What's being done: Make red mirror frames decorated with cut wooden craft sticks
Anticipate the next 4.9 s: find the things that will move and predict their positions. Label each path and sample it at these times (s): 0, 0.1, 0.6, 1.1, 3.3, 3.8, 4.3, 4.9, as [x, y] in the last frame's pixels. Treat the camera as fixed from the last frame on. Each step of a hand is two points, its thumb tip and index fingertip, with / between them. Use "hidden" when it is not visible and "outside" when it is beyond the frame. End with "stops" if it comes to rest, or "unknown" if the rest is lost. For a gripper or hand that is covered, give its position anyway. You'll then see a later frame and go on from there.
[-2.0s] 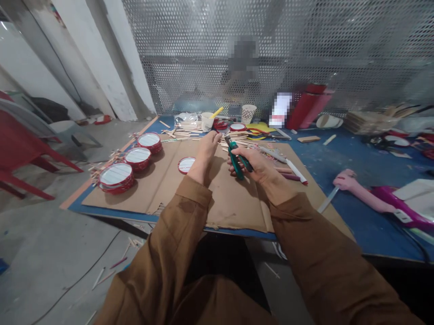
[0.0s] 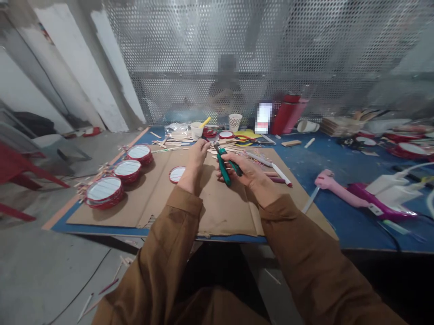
green-handled cutting pliers: [224, 163] [223, 162] [223, 164] [221, 164] [217, 160] [212, 163] [224, 155] hidden
short wooden stick piece: [211, 144] [210, 143] [211, 144] [211, 144] hidden [213, 147] [168, 135] [202, 139]
left hand: [208, 144]/[206, 150] [209, 143]/[207, 151] [211, 143]/[206, 151] [210, 142]/[208, 151] [206, 145]/[206, 146] [215, 147]/[215, 150] [175, 134]/[177, 134] [200, 135]/[202, 137]
right hand: [222, 158]/[221, 160] [222, 157]/[221, 161] [222, 159]/[220, 163] [221, 160]/[221, 161] [225, 156]/[219, 158] [222, 158]/[219, 161] [230, 149]/[229, 154] [205, 155]/[204, 151]

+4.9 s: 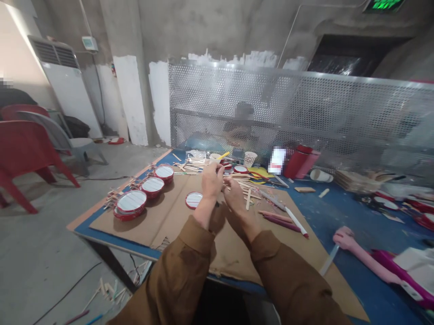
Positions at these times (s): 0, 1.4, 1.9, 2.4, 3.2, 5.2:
wooden craft stick with crosspieces: [248, 199] [248, 199] hidden hidden hidden [240, 202]
left hand: [222, 168]/[223, 170] [210, 163]/[213, 168] unknown
right hand: [222, 186]/[221, 181] [205, 206]/[204, 204] [233, 198]/[233, 195] [229, 196]/[229, 196] [235, 193]/[234, 192] [275, 197]/[272, 198]

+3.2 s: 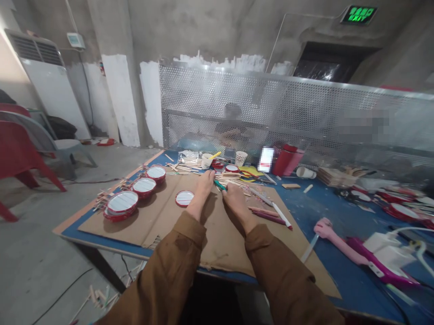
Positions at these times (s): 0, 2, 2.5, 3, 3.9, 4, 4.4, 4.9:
white marker with red cap: [282, 215] hidden [278, 194] [247, 193] [242, 186] [245, 189] [254, 195] [249, 194]
left hand: [213, 171]/[215, 179] [229, 181]/[227, 187] [236, 193]/[233, 197] [236, 201]/[233, 202] unknown
right hand: [226, 191]/[226, 190] [263, 193]/[261, 194] [274, 195]/[276, 194] [245, 192]/[243, 181] [237, 190]/[241, 182] [237, 187]/[240, 185] [242, 186]/[242, 189] [239, 187]/[240, 189]

